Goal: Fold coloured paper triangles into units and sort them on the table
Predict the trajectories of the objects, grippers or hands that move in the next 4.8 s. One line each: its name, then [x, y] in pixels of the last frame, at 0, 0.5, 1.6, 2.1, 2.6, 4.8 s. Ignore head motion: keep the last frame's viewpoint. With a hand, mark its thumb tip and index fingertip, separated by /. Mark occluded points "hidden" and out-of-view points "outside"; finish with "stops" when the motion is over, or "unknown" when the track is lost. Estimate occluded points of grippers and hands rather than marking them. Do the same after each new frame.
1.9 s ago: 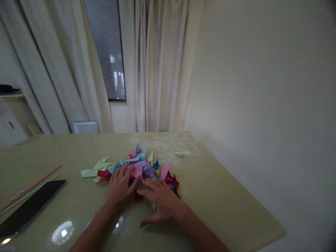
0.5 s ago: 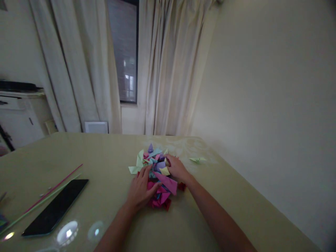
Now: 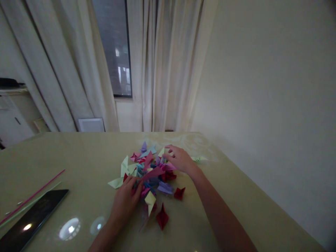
pile of coloured origami pieces: [148, 175] [148, 175] [139, 175] [138, 176] [141, 175] [141, 186]
pale green folded paper piece: [198, 160] [170, 155] hidden hidden hidden hidden
left hand: [143, 181]/[144, 182] [138, 179]/[137, 175] [135, 182]/[129, 170] [135, 181]/[122, 168] [137, 181]/[131, 169] unknown
right hand: [164, 156]/[164, 149] [164, 157]/[166, 154] [145, 167]/[146, 160] [149, 159]/[149, 155] [150, 162]/[150, 150] [179, 180]/[177, 172]

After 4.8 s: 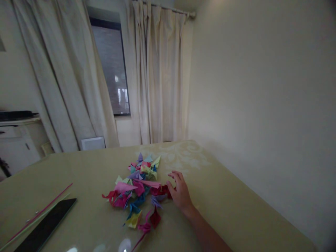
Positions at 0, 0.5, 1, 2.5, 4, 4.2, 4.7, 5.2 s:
pile of coloured origami pieces: [138, 189] [138, 189] [140, 184] [138, 183] [137, 184] [138, 182] [141, 184] [142, 180]
right hand: [170, 181]/[167, 175] [168, 183]/[166, 176] [164, 185]/[163, 178] [153, 199]/[150, 193] [161, 206]/[160, 180] [159, 206]/[160, 181] [153, 204]/[159, 175] [153, 189]/[152, 180]

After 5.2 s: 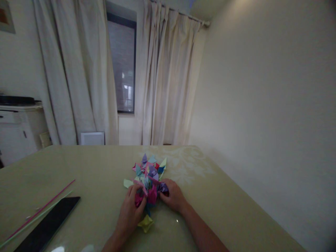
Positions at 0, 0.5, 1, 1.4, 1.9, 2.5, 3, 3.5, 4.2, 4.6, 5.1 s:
pile of coloured origami pieces: [148, 183] [148, 185] [143, 191] [149, 201] [149, 194] [144, 192] [147, 202] [150, 199] [138, 193] [138, 193] [132, 191]
magenta folded paper unit: hidden hidden hidden hidden hidden hidden hidden hidden [180, 186] [179, 187] [170, 195]
red folded paper unit: hidden hidden hidden hidden hidden hidden hidden [176, 181] [176, 181] [176, 181] [161, 193]
left hand: [144, 194]/[144, 187] [147, 192]/[144, 184] [150, 196]/[141, 177] [146, 197]/[145, 187] [136, 191]/[136, 183] [138, 187]/[134, 178] [141, 188]/[131, 176] [154, 208]/[150, 184] [135, 193]/[133, 184] [172, 248]/[181, 242] [146, 209]/[151, 201]
right hand: [159, 194]/[158, 184] [148, 164]/[152, 156] [140, 179]/[139, 171] [155, 210]/[153, 186] [164, 177]/[163, 180] [127, 167]/[132, 170] [154, 212]/[149, 196] [155, 217]/[157, 188] [172, 184]/[174, 175] [174, 186]/[174, 176] [165, 196]/[162, 189]

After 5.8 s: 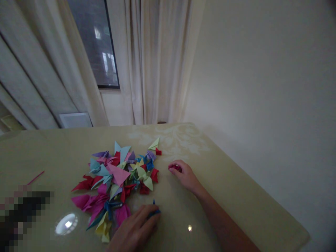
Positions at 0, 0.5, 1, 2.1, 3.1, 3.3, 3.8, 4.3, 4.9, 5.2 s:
blue folded paper unit: [155, 209] [162, 216] [172, 219] [181, 190] stops
red folded paper unit: [154, 175] [154, 175] hidden [190, 160] [189, 165] stops
small red folded paper unit: [159, 152] [159, 152] [159, 152] [159, 152] [159, 152] [159, 152] [160, 149] [207, 159] [204, 163] [194, 169]
red folded paper unit: [144, 189] [144, 189] [144, 189] hidden hidden hidden hidden [166, 193] [182, 209] [182, 205]
left hand: [150, 221]/[160, 215] [151, 223]/[165, 222] [165, 223]/[175, 220] [150, 184]/[151, 177] [148, 186]/[156, 173] [149, 184]/[156, 172] [154, 188]/[163, 178] [160, 190]/[168, 184] [176, 205]/[183, 203] [178, 203]/[180, 201]
right hand: [169, 169]/[168, 169] [178, 163]/[175, 164] [157, 181]/[154, 177] [189, 161]/[188, 157] [189, 167]/[185, 164] [184, 164]/[181, 160] [158, 154]/[155, 156] [203, 163]/[203, 163] [200, 164]/[199, 161] [189, 174]/[189, 165]

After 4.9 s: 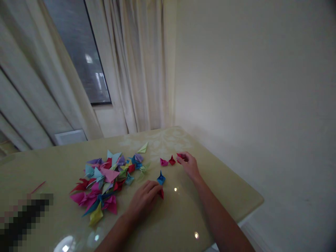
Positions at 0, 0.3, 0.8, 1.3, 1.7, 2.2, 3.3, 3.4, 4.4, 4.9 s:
red folded paper unit: [172, 161] [172, 161] [172, 161] [171, 160] hidden hidden [167, 172] stops
small red folded paper unit: [181, 156] [173, 162] [169, 168] hidden hidden hidden hidden hidden [170, 180] [170, 180]
red folded paper unit: [161, 193] [160, 191] [158, 185] [156, 175] [156, 178] stops
pale green paper crane: [144, 169] [144, 169] [144, 169] [144, 169] [144, 169] [144, 165] [177, 154] [178, 154] [175, 158] [175, 159]
blue folded paper unit: hidden hidden hidden hidden hidden hidden [138, 165] [138, 165] [145, 171] [156, 179]
left hand: [156, 191]/[163, 189] [158, 190]/[161, 188] [157, 192]/[162, 189] [159, 196]/[166, 186] [151, 185]/[156, 179] [144, 180]/[147, 170] [167, 178]/[168, 162] [169, 176]/[169, 160] [142, 170]/[146, 173] [140, 161]/[144, 158]
right hand: [177, 157]/[178, 155] [167, 166]/[168, 159] [166, 171]/[166, 168] [167, 166]/[166, 162] [162, 169]/[162, 162] [162, 169]/[162, 160] [181, 151]/[181, 153] [182, 152]/[182, 153] [179, 155]/[178, 155] [179, 156]/[178, 156]

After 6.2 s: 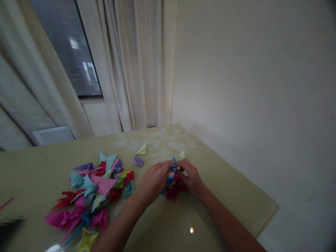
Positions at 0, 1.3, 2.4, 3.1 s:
small light blue paper unit: [174, 164] [189, 158] hidden [192, 155]
lilac folded paper unit: [138, 161] [157, 164] [171, 158] [166, 156]
lilac paper crane: [118, 167] [118, 167] hidden [142, 166]
left hand: [168, 169]/[174, 164] [157, 165]/[158, 158] [132, 164]/[135, 162] [148, 157]/[148, 157]
right hand: [176, 169]/[173, 167] [191, 159]/[189, 157] [175, 161]/[175, 163] [170, 156]/[167, 157]

